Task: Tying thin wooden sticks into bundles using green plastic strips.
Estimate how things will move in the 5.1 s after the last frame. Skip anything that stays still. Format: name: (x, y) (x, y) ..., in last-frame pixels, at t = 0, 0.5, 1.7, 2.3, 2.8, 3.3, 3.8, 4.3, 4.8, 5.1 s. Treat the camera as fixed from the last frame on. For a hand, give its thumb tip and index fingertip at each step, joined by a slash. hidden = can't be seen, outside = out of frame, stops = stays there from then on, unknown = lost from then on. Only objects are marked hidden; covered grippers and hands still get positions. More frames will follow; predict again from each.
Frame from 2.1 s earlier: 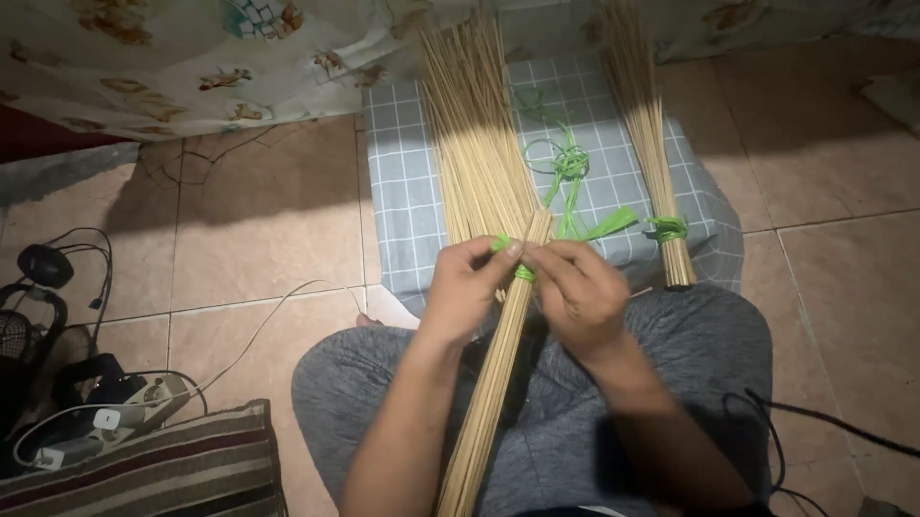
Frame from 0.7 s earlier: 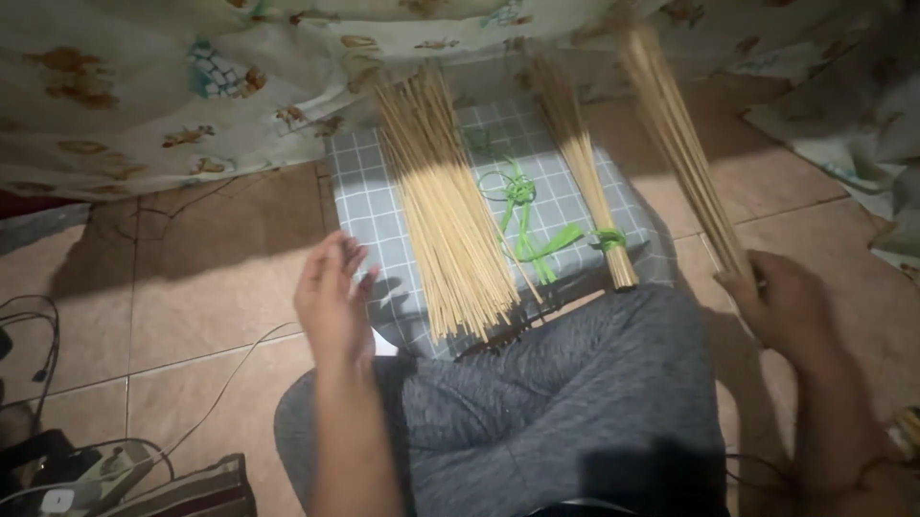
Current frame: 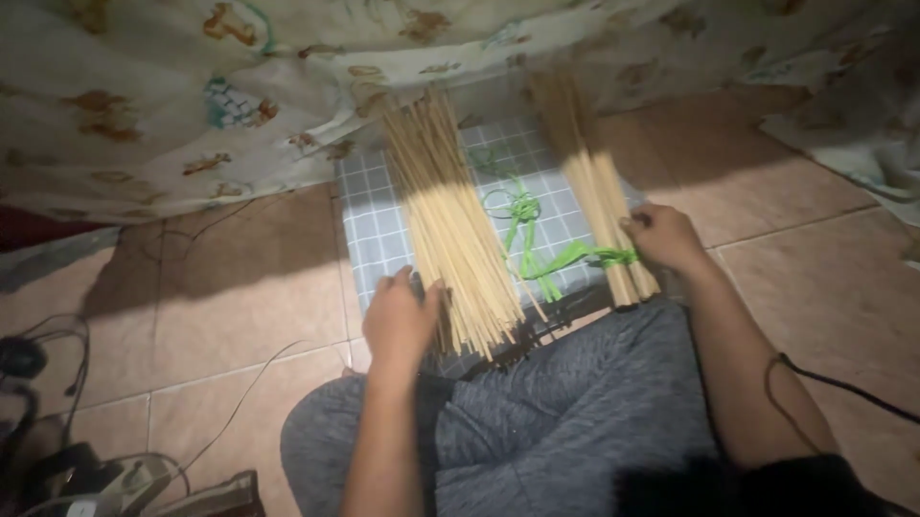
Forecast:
bundle of thin wooden sticks: hidden hidden (426, 218) (427, 217) (425, 216) (427, 217) (431, 216) (409, 234) (418, 267) (436, 190)
left hand: (441, 286)/(410, 271) (448, 272)/(414, 274) (461, 276)/(413, 252) (460, 271)/(418, 234) (453, 259)/(407, 227) (455, 254)/(406, 230) (458, 253)/(412, 229) (431, 251)/(431, 255) (446, 292)/(444, 286) (469, 309)/(462, 278)
right hand: (631, 227)/(633, 219) (634, 227)/(649, 215) (484, 300)/(485, 278) (487, 304)/(482, 280) (485, 302)/(482, 282) (485, 299)/(479, 283) (486, 297)/(479, 283) (482, 299)/(481, 280) (473, 310)/(470, 282) (462, 285)/(478, 225)

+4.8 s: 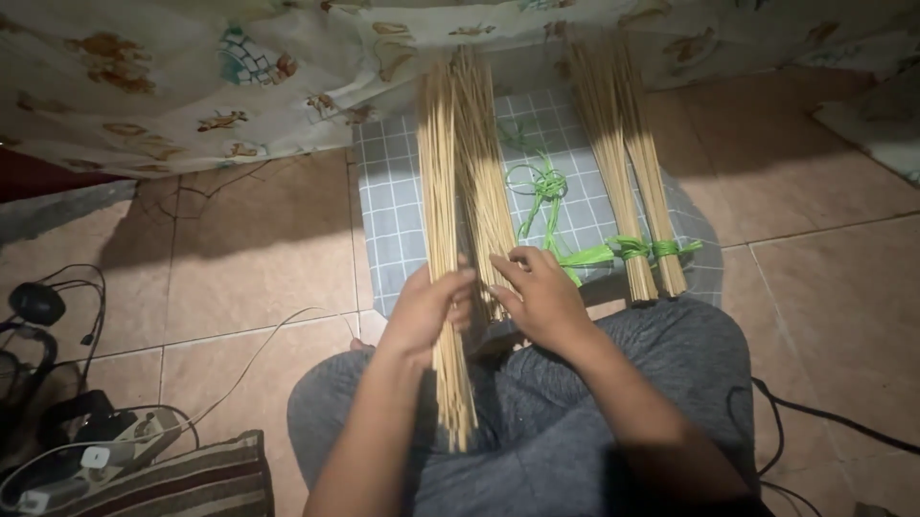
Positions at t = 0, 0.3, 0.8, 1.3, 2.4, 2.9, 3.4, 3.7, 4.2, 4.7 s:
bundle of thin wooden sticks: (443, 244) (469, 163) (517, 106) (473, 119) (413, 145) (420, 128) (485, 127) (399, 115) (318, 132) (545, 148)
green plastic strip: (549, 185) (549, 185) (549, 185) (549, 185) (549, 185) (545, 174) (533, 219) (497, 199) (425, 213) (464, 197)
left hand: (471, 273)/(468, 266) (494, 292)/(488, 259) (491, 246)/(488, 231) (484, 238)/(479, 219) (458, 208)/(451, 229) (472, 211)/(466, 218) (530, 214)/(522, 213) (463, 206)/(458, 212) (401, 208)/(399, 193) (526, 296)/(534, 278)
right hand: (495, 292)/(493, 263) (491, 267)/(509, 203) (418, 187)/(428, 153) (405, 202)/(415, 188) (586, 225)/(582, 213) (561, 182)/(557, 177) (539, 218)/(529, 219) (592, 194)/(584, 189) (726, 156)/(731, 129) (504, 211)/(485, 185)

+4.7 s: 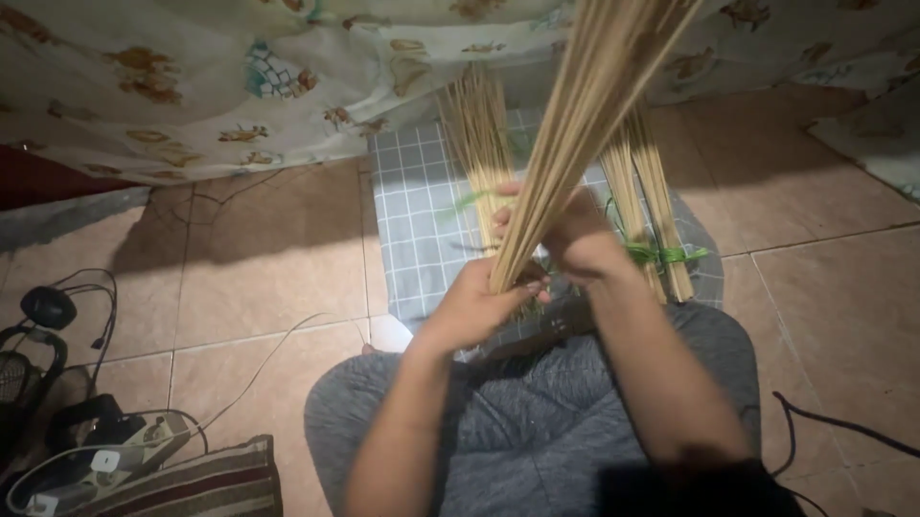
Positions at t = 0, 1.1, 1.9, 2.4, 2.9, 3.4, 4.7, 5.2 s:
bundle of thin wooden sticks: (563, 151) (341, 166) (394, 148) (416, 144) (397, 136) (377, 162) (436, 352) (333, 394)
green plastic strip: (482, 198) hidden (417, 228) (580, 237) (576, 245) (545, 343) (582, 201) (643, 323)
left hand: (543, 295)/(550, 278) (450, 212)/(472, 258) (490, 214)/(486, 219) (469, 201)/(463, 220) (464, 201)/(463, 223) (489, 215)/(509, 237) (535, 359)/(540, 312) (524, 401)/(500, 338)
right hand: (519, 212)/(501, 187) (490, 322)/(493, 305) (466, 303)/(481, 315) (593, 219)/(588, 206) (574, 235)/(571, 221) (491, 315)/(498, 306) (763, 277)/(554, 240) (594, 300)/(560, 285)

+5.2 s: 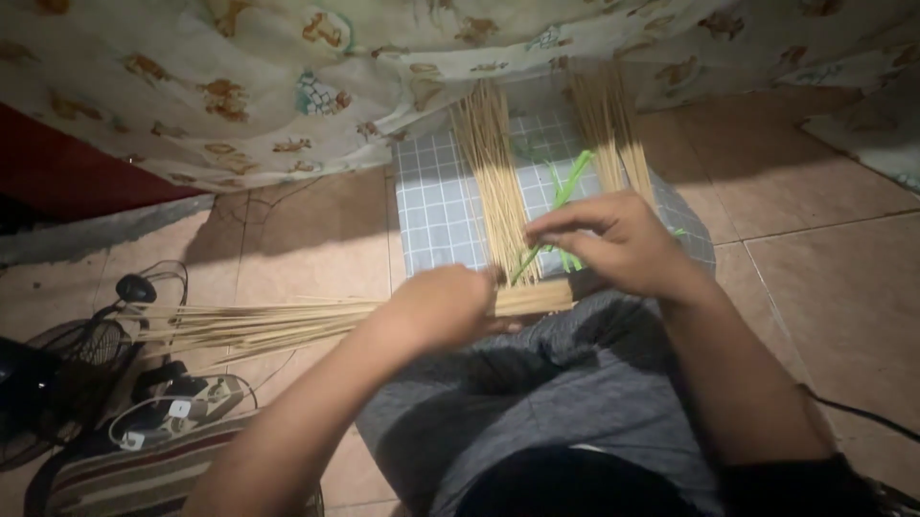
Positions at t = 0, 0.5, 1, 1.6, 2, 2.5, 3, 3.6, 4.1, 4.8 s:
bundle of thin wooden sticks: (359, 316) (392, 311) (327, 297) (348, 320) (407, 316) (330, 324) (323, 315) (330, 306) (389, 326) (360, 329)
green plastic strip: (553, 208) (496, 229) (489, 244) (482, 252) (540, 297) (546, 300) (506, 282) (525, 279) (529, 291) (515, 283)
left hand: (506, 326)/(491, 285) (531, 286)/(502, 299) (455, 267)/(453, 265) (458, 274)/(456, 275) (501, 305)/(496, 313) (505, 307)/(497, 320) (458, 281)/(459, 284) (484, 270)/(483, 279) (510, 311)/(495, 316) (506, 301)/(492, 290)
right hand: (557, 241)/(530, 228) (542, 278)/(521, 259) (552, 315)/(536, 308) (524, 317)/(512, 323) (545, 264)/(539, 273) (551, 253)/(561, 260) (550, 299)/(541, 298) (573, 332)/(583, 337) (537, 298)/(520, 282) (542, 314)/(541, 318)

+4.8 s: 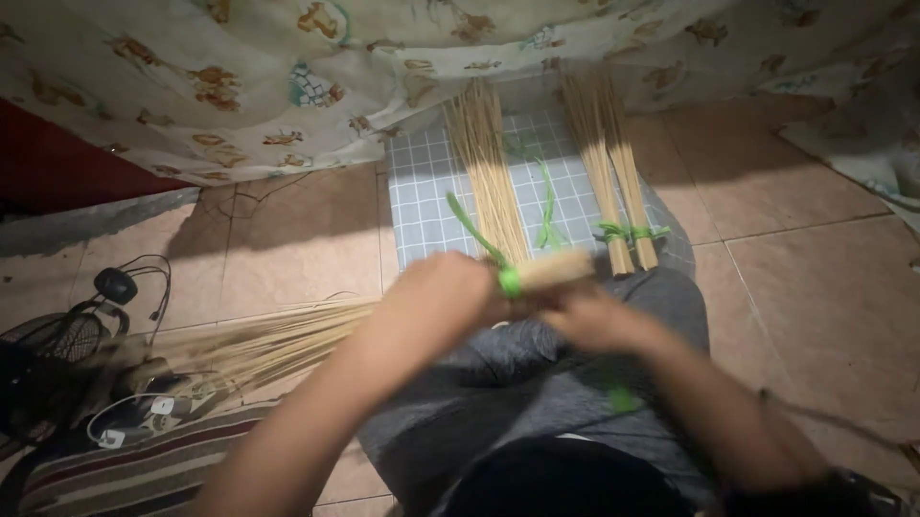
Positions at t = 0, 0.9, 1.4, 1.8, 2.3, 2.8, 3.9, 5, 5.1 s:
bundle of thin wooden sticks: (352, 327) (399, 345) (451, 356) (499, 410) (494, 393) (489, 392) (491, 412) (479, 383) (477, 383)
green plastic strip: (509, 281) (521, 282) (522, 292) (524, 291) (521, 277) (522, 268) (525, 284) (513, 284) (511, 285)
left hand: (501, 299)/(486, 288) (529, 311)/(494, 306) (525, 307)/(507, 321) (539, 303)/(558, 304) (509, 287)/(497, 268) (523, 280)/(511, 261) (529, 285)/(530, 280) (483, 260)/(486, 265) (475, 269)/(481, 273)
right hand: (535, 312)/(533, 316) (545, 318)/(539, 329) (538, 314)/(542, 319) (532, 287)/(532, 305) (531, 281)/(520, 256) (530, 276)/(519, 255) (543, 245)/(538, 209) (558, 297)/(560, 307) (555, 294)/(546, 257)

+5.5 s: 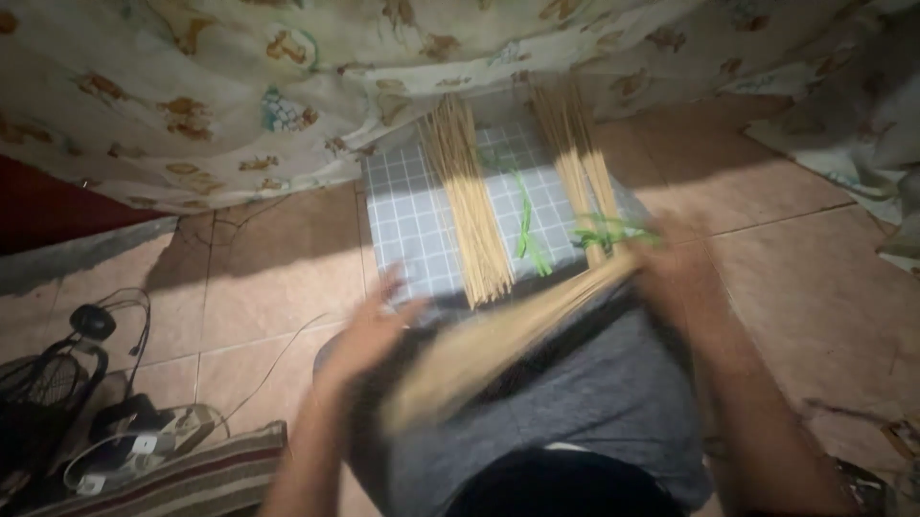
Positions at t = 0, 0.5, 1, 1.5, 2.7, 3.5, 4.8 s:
bundle of thin wooden sticks: (510, 333) (631, 163) (594, 157) (572, 156) stops
bunch of loose wooden sticks: (467, 204) (467, 204) (467, 204) (467, 181) (456, 187) (444, 106) (518, 105)
left hand: (428, 304)/(397, 269) (390, 304)/(361, 290) (455, 244)/(433, 237) (467, 249)/(451, 246) (482, 227)/(463, 240) (470, 166)/(463, 175) (504, 229)/(487, 205)
right hand: (636, 259)/(632, 237) (629, 222)/(654, 210) (593, 215)/(608, 190) (484, 253)/(509, 239) (489, 288)/(489, 272) (513, 266)/(519, 243) (466, 180)/(467, 166)

